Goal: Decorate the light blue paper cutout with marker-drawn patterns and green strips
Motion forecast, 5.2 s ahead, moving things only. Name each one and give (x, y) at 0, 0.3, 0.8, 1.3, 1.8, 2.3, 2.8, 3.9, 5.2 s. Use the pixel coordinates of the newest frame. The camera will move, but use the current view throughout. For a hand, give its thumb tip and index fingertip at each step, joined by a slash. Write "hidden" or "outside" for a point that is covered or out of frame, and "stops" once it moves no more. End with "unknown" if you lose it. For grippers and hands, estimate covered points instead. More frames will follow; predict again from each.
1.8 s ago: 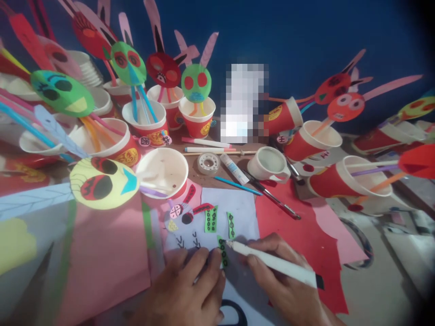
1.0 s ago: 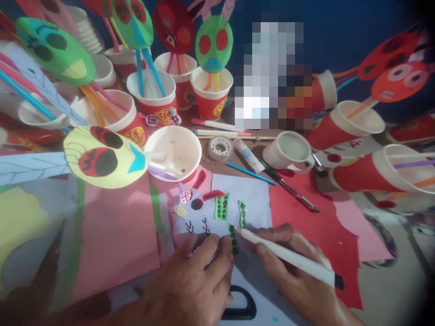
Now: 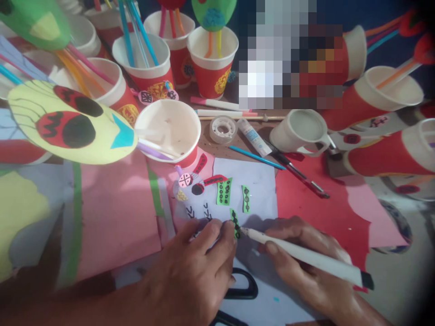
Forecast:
white marker with black tip: (306, 256) (309, 261) (314, 261) (336, 237) (327, 236) (323, 235) (297, 242) (276, 251) (264, 229)
left hand: (240, 272)/(238, 245) (239, 271)/(238, 244) (239, 272)/(238, 246) (241, 276)/(238, 246) (230, 263)/(233, 250) outside outside (214, 307)/outside (200, 294)/(212, 320)
right hand: (267, 239)/(273, 243) (269, 244)/(272, 248) (275, 246)/(279, 255) (307, 225)/(296, 212) (295, 223)/(291, 220) (290, 225)/(287, 224) (272, 234)/(262, 226) (252, 247)/(240, 237) (256, 246)/(241, 224)

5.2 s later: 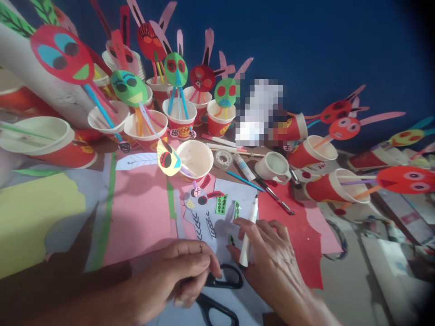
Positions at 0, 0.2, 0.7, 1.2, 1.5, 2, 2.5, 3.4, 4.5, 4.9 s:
white marker with black tip: (249, 231) (246, 231) (245, 231) (248, 234) (257, 236) (254, 236) (243, 239) (242, 234) (248, 232) (235, 237)
longer green patterned paper strip: (232, 241) (232, 241) (232, 241) (232, 240) (231, 240) (218, 251) (218, 255) (217, 258) (211, 238) (212, 243)
left hand: (211, 256)/(216, 278) (212, 257)/(216, 278) (213, 255)/(215, 276) (217, 256)/(218, 274) (233, 243)/(228, 244) (226, 244)/(209, 259) (224, 249)/(208, 266) (220, 253)/(204, 272) (217, 230)/(198, 253) (217, 233)/(198, 257)
right hand: (244, 244)/(234, 226) (249, 247)/(231, 226) (252, 253)/(233, 223) (255, 253)/(234, 224) (253, 250)/(238, 220) (235, 236)/(230, 226) (233, 243)/(225, 241) (234, 243)/(225, 236) (224, 245)/(224, 224) (210, 269)/(213, 230)

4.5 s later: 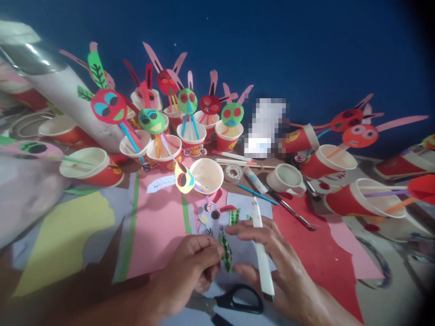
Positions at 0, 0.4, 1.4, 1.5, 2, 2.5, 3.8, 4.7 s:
white marker with black tip: (262, 248) (249, 253) (259, 258) (259, 258) (271, 244) (284, 221) (266, 224) (271, 226)
longer green patterned paper strip: (226, 253) (226, 258) (231, 262) (231, 264) (224, 258) (229, 259) (238, 268) (241, 271)
shorter green patterned paper strip: (251, 223) (251, 223) (251, 223) (251, 223) (251, 223) (251, 223) (253, 228) (252, 245)
left hand: (231, 245)/(213, 268) (231, 248)/(214, 272) (227, 247)/(232, 258) (228, 248)/(233, 260) (228, 246)/(231, 262) (233, 246)/(231, 274) (247, 267)/(233, 290) (246, 266)/(237, 294)
right hand: (239, 260)/(237, 239) (226, 285)/(227, 245) (232, 286)/(234, 248) (231, 288)/(234, 249) (248, 270)/(246, 232) (269, 226)/(265, 219) (267, 226)/(252, 219) (262, 233)/(254, 221)

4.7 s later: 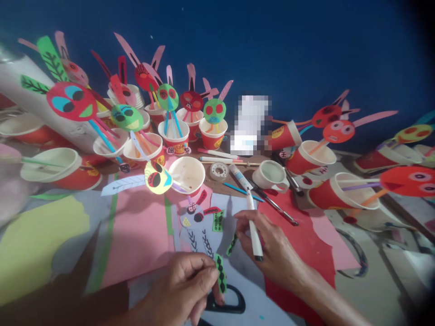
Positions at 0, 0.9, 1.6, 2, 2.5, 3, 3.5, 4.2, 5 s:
white marker with black tip: (254, 225) (248, 250) (253, 243) (251, 252) (248, 253) (249, 248) (245, 251) stops
longer green patterned paper strip: (221, 273) (222, 280) (218, 275) (215, 272) (214, 272) (206, 262) (210, 272) stops
shorter green patterned paper strip: (232, 244) (231, 289) (226, 284) (222, 281) (220, 282) (222, 279) (220, 285) stops
left hand: (225, 268)/(217, 297) (225, 288)/(214, 297) (223, 284)/(213, 293) (222, 278)/(209, 284) (218, 283)/(207, 286) (215, 274)/(216, 288) (219, 279)/(223, 316) (221, 277)/(226, 301) (222, 281)/(226, 308)
right hand: (245, 232)/(236, 220) (243, 268)/(224, 244) (237, 257)/(230, 242) (233, 260)/(229, 244) (232, 258)/(229, 246) (232, 261)/(229, 247) (233, 266)/(226, 249) (226, 259)/(221, 249) (224, 259)/(221, 248)

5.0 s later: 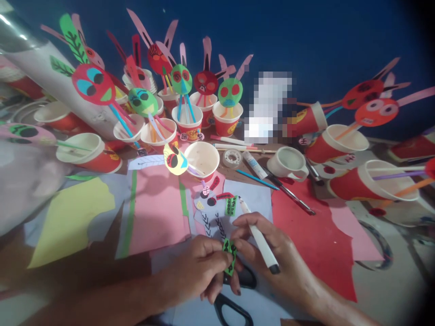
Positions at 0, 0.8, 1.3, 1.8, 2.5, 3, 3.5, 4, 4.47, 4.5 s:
white marker with black tip: (258, 235) (265, 209) (267, 207) (278, 219) (273, 231) (275, 231) (278, 235) (279, 238) (283, 237) (285, 237)
longer green patterned paper strip: (226, 250) (246, 220) (243, 217) stops
shorter green patterned paper strip: (231, 259) (248, 222) (246, 219) (246, 219) (246, 217) (250, 217) stops
left hand: (235, 257)/(238, 280) (240, 281)/(241, 294) unknown
right hand: (237, 238)/(234, 228) (256, 214)/(249, 204) (259, 208)/(250, 204) (266, 216)/(256, 209) (269, 233)/(253, 227) (271, 229)/(256, 225) (272, 232)/(259, 228) (270, 234)/(258, 229) (274, 234)/(262, 229) (274, 234)/(264, 229)

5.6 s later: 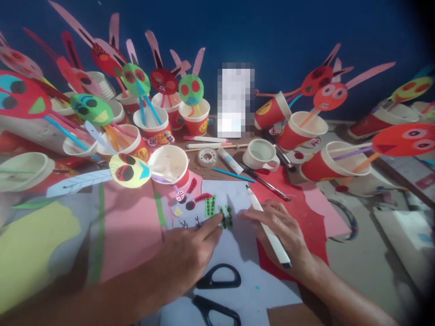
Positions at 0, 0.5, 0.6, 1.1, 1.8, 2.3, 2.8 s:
white marker with black tip: (268, 226) (260, 232) (259, 233) (253, 243) (255, 242) (257, 242) (263, 238)
right hand: (256, 223)/(244, 215) (249, 229)/(239, 227) (248, 230)/(239, 228) (245, 237)/(235, 241) (245, 240)/(239, 240) (245, 241)/(239, 240) (249, 231)/(242, 234)

